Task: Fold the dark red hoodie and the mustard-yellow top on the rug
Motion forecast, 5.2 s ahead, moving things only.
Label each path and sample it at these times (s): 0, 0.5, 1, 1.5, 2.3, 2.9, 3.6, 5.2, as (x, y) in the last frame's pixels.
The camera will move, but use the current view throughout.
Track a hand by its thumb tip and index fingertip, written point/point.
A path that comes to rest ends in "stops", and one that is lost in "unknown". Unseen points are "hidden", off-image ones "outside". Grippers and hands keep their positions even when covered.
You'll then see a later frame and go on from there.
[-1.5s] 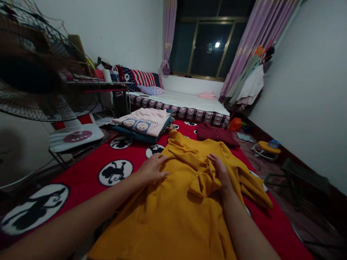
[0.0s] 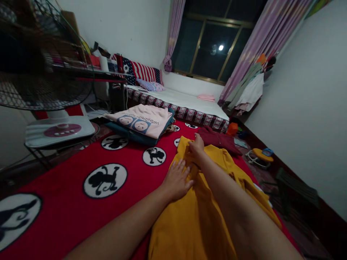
left hand: (195, 181)/(191, 166) (196, 181)/(192, 162) (193, 177)/(192, 163) (189, 177)/(186, 163) (183, 171)/(183, 161) (192, 178)/(188, 164) (192, 180)/(193, 167) (193, 180)/(200, 178)
right hand: (190, 141)/(194, 133) (181, 143)/(183, 140) unknown

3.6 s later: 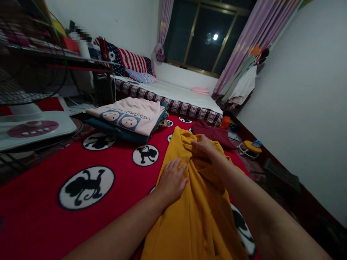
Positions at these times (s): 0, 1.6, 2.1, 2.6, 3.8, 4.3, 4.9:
mustard-yellow long-sleeved top: (195, 181) (199, 185) stops
left hand: (187, 179)/(187, 165) (188, 179)/(195, 177) (181, 171)/(189, 163) (184, 173)/(192, 170) (188, 176)/(193, 177) stops

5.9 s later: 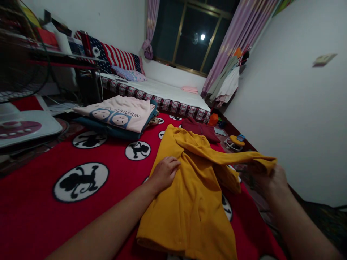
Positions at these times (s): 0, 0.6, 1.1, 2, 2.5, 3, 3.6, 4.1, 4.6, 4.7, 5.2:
mustard-yellow long-sleeved top: (189, 175) (189, 175) (190, 174) (188, 173) (188, 175) (189, 174) (189, 168) (188, 166) (185, 167) stops
left hand: (178, 167)/(183, 166) (169, 158)/(168, 144) (171, 164)/(175, 153) (171, 159)/(179, 147) (175, 160)/(174, 145) (156, 145)/(161, 146) (172, 140)/(173, 136) (182, 135)/(180, 134) (180, 127)/(178, 125) (177, 125)/(176, 123) (172, 128)/(173, 127)

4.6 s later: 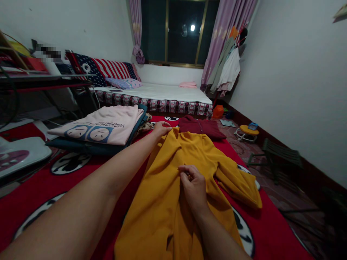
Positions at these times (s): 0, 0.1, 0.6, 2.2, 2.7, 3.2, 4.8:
mustard-yellow long-sleeved top: (182, 179) (182, 179) (182, 180) (184, 185) (187, 185) (186, 186) (185, 196)
left hand: (173, 129)/(171, 127) (169, 127)/(168, 126) (165, 132)/(166, 130) (161, 189)/(158, 182) (176, 201)/(173, 203) (200, 213)/(204, 196) (163, 185)/(165, 173)
right hand: (182, 173)/(178, 170) (187, 173)/(184, 170) (184, 177)/(179, 174) (192, 161)/(189, 157) (182, 145)/(183, 148) (194, 143)/(195, 144) (214, 233)/(200, 212)

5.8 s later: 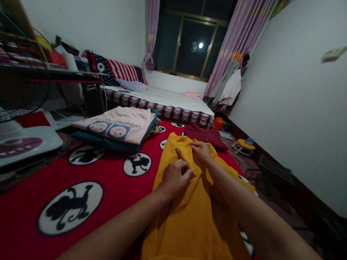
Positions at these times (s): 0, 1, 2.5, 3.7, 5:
mustard-yellow long-sleeved top: (196, 186) (192, 184) (192, 184) (196, 197) (195, 191)
left hand: (192, 168)/(188, 172) (173, 180)/(183, 172) (167, 170)/(170, 167) outside (161, 245)/(164, 242)
right hand: (193, 145)/(189, 143) (183, 143)/(184, 141) (173, 138)/(172, 137) outside (189, 229)/(182, 209)

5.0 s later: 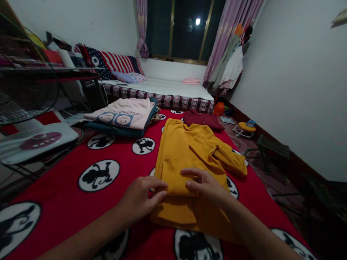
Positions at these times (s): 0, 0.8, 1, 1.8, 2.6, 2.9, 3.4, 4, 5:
left hand: (166, 191)/(168, 191) (183, 163)/(184, 153) (184, 164)/(185, 153) (184, 163)/(185, 154) (183, 164)/(185, 154) (183, 164)/(186, 154) (184, 164)/(184, 151) (174, 155)/(175, 145) (157, 208)/(167, 215)
right hand: (186, 182)/(181, 172) (185, 180)/(180, 172) (218, 164)/(214, 158) (219, 134)/(216, 131) (201, 127)/(206, 124) (204, 122)/(205, 119) (187, 130)/(187, 123) (186, 182)/(182, 167) (225, 226)/(209, 221)

